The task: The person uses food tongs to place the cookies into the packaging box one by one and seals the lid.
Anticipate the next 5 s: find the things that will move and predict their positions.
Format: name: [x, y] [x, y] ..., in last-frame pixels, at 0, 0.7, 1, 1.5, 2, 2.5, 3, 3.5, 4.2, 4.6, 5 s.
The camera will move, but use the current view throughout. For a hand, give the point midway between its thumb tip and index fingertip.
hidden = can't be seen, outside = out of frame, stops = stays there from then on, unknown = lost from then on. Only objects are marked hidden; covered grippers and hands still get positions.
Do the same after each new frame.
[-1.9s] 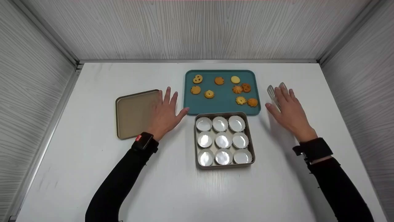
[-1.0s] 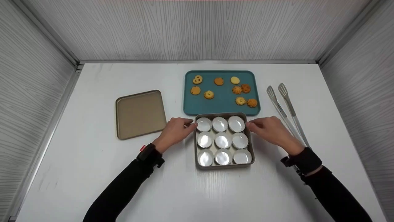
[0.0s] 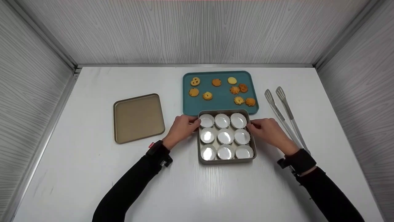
metal food tongs: [288, 120] [288, 120] [288, 121] [292, 119] [286, 113] [275, 112] [270, 112] [270, 114] [272, 114] [274, 114] [264, 118]
yellow swirl ring cookie: [239, 100] [239, 100] [239, 100] [239, 100] [239, 100] [239, 100] [239, 100] [238, 100] [240, 98] [240, 95] [226, 98]
right hand: [249, 127] [282, 111] [283, 124] [289, 121] [280, 110] [270, 115] [267, 115] [267, 118] [267, 116] [269, 115] [259, 120]

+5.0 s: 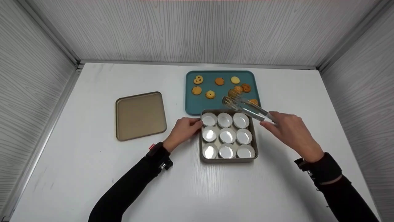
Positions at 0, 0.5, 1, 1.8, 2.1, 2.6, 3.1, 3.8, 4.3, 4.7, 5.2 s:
metal food tongs: [267, 118] [253, 126] [249, 128] [272, 120] [286, 117] [288, 119] [282, 118] [281, 118] stops
yellow swirl ring cookie: [230, 97] [212, 114] [209, 118] [208, 122] stops
golden brown scalloped cookie: [253, 102] [253, 102] [253, 102] [253, 102] [253, 102] [255, 102] [249, 101] [248, 101] [243, 101] [245, 100] [246, 98]
right hand: [262, 120] [249, 127] [244, 127] [265, 119] [281, 119] [284, 121] [278, 119] [276, 120] [277, 120] [272, 119] [274, 119]

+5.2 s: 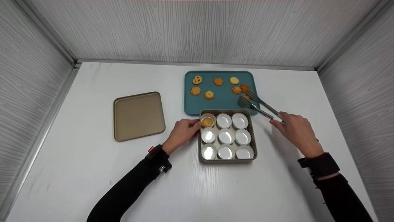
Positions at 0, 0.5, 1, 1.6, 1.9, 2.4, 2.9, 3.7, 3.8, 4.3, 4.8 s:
metal food tongs: [278, 117] [281, 121] [274, 128] [265, 131] [264, 131] [266, 131] [267, 131] [263, 132] [265, 132] [267, 123] [269, 107]
golden brown scalloped cookie: [245, 99] [242, 100] [231, 111] [225, 118] [224, 118] [223, 119] [222, 119] [221, 123] stops
right hand: [273, 120] [274, 122] [267, 130] [260, 131] [259, 131] [260, 131] [261, 131] [259, 135] [260, 135] [264, 127] [265, 108]

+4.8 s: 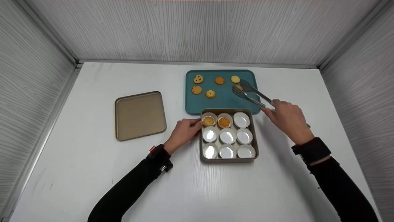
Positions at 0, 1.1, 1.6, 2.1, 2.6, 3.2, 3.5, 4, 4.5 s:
orange ridged flower cookie: [238, 89] [237, 88] [237, 88] [237, 89] [237, 89] [236, 90] [235, 89] [229, 94] [231, 92]
right hand: [267, 107] [262, 106] [262, 106] [264, 106] [262, 106] [262, 105] [261, 106] [260, 104] [260, 102]

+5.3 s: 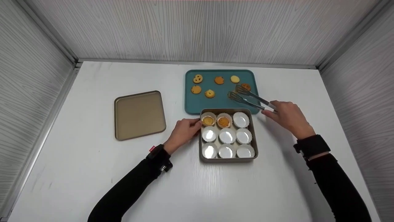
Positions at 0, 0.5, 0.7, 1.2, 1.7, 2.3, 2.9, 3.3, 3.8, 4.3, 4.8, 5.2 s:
metal food tongs: [270, 107] [266, 108] [273, 110] [267, 108] [267, 109] [282, 117] [286, 133] [280, 132] [280, 131] [284, 108] [273, 102] [270, 102]
orange ridged flower cookie: [235, 94] [234, 94] [236, 93] [238, 92] [238, 92] [246, 96] [245, 115] [241, 118] [239, 122] stops
right hand: [263, 108] [261, 110] [267, 111] [262, 110] [262, 111] [274, 116] [283, 133] [277, 132] [276, 130] [279, 110] [271, 105] [266, 105]

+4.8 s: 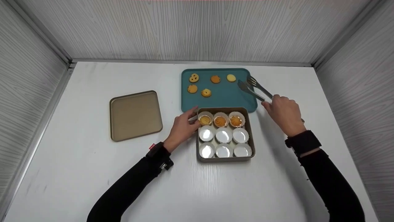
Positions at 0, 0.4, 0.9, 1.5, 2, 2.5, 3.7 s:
metal food tongs: [270, 100] [266, 101] [265, 102] [267, 103] [270, 106] [273, 112] [258, 135]
dark brown pretzel cookie: [243, 86] [245, 85] [244, 85] [243, 85] [244, 86] [242, 90] [214, 124]
right hand: [267, 103] [263, 103] [262, 105] [262, 105] [266, 108] [266, 113] [250, 136]

